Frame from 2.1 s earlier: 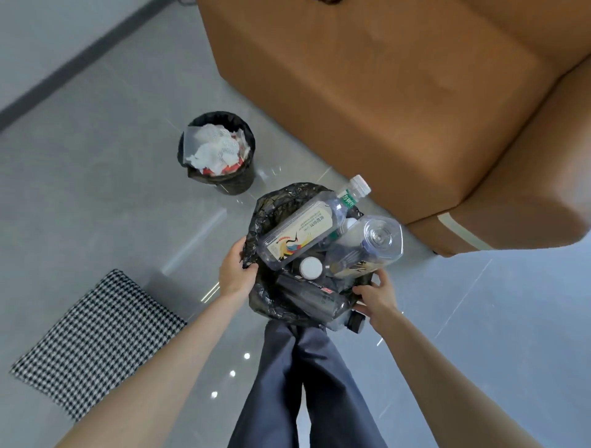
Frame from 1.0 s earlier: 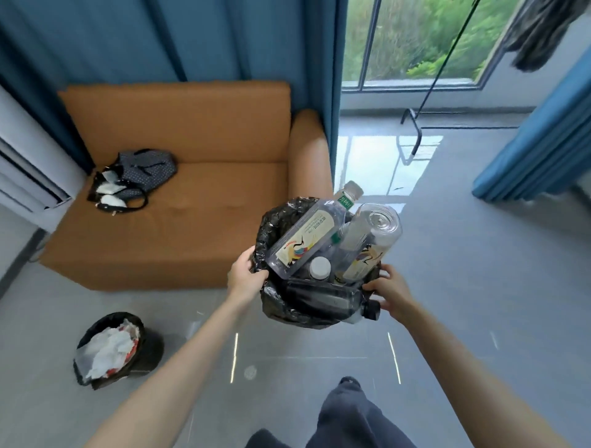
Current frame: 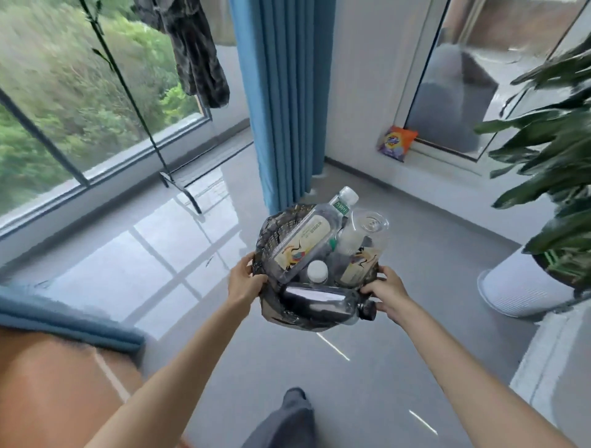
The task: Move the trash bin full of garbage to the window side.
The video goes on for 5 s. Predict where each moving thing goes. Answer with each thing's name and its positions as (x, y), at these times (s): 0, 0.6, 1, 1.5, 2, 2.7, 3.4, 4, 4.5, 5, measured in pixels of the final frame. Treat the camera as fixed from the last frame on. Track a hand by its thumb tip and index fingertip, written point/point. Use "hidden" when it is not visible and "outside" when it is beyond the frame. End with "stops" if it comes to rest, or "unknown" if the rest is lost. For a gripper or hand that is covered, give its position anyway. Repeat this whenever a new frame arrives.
bin full of plastic bottles: (316, 265) (373, 167) (380, 131) (368, 126) (364, 152) (362, 175) stops
left hand: (262, 281)/(261, 254) (344, 158)/(342, 144) (355, 118)/(355, 105) (347, 108)/(345, 103) (345, 139)/(342, 137) (344, 167)/(343, 165) (348, 168)/(345, 166) (361, 116)/(358, 119) (379, 68)/(380, 71) (409, 76)/(414, 79)
right hand: (366, 293)/(368, 271) (408, 174)/(414, 162) (409, 132)/(414, 127) (387, 126)/(393, 124) (381, 151)/(385, 147) (377, 173)/(380, 173) (377, 178)/(379, 178) (390, 126)/(389, 126) (410, 80)/(407, 79) (418, 95)/(421, 95)

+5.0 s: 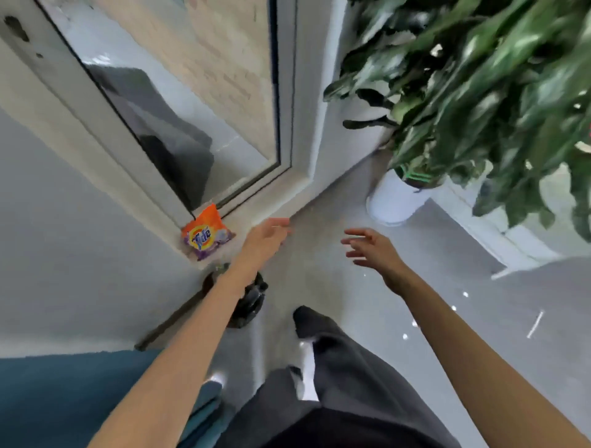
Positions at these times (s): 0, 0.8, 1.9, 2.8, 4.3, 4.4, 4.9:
left hand: (285, 231)/(291, 224) outside outside outside outside outside outside
right hand: (351, 240)/(344, 233) outside outside outside outside outside outside

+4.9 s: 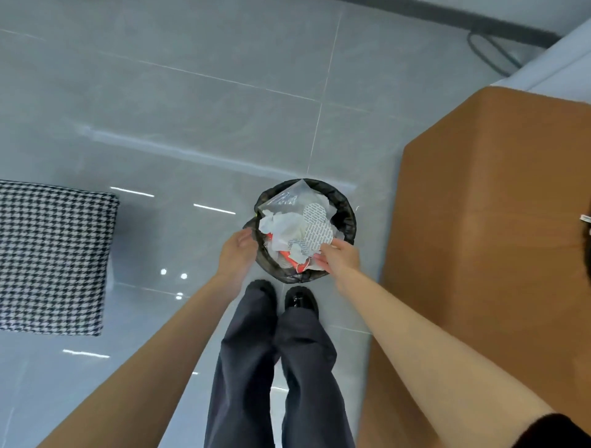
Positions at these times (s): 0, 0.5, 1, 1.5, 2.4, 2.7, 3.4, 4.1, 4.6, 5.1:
black bin full of paper waste: (303, 230) (304, 230) (298, 228) (234, 220) hidden hidden hidden hidden hidden hidden
round printed paper seal: (318, 235) (291, 210) stops
left hand: (254, 241)/(252, 231) (264, 235)/(257, 221) (249, 241)/(244, 227) (102, 275)/(96, 239) unknown
right hand: (324, 249)/(323, 240) (346, 241)/(360, 227) (345, 244)/(344, 232) (314, 238)/(311, 214) unknown

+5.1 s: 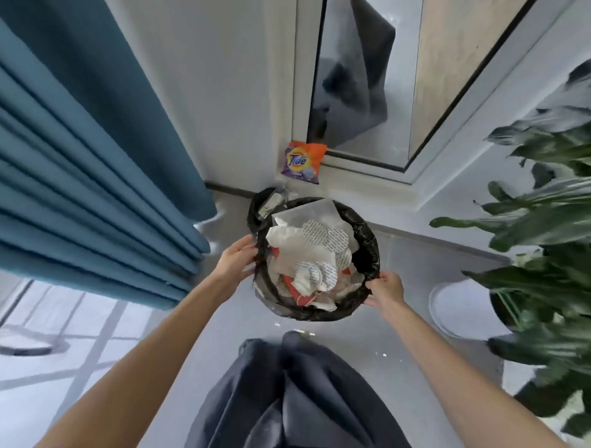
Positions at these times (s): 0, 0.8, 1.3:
black bin full of paper waste: (315, 259) (343, 208) (345, 221)
left hand: (261, 255)/(268, 241) (309, 193)/(314, 196) (320, 211)/(324, 216)
right hand: (368, 288)/(365, 279) (351, 250)/(355, 251) (350, 252)/(352, 253)

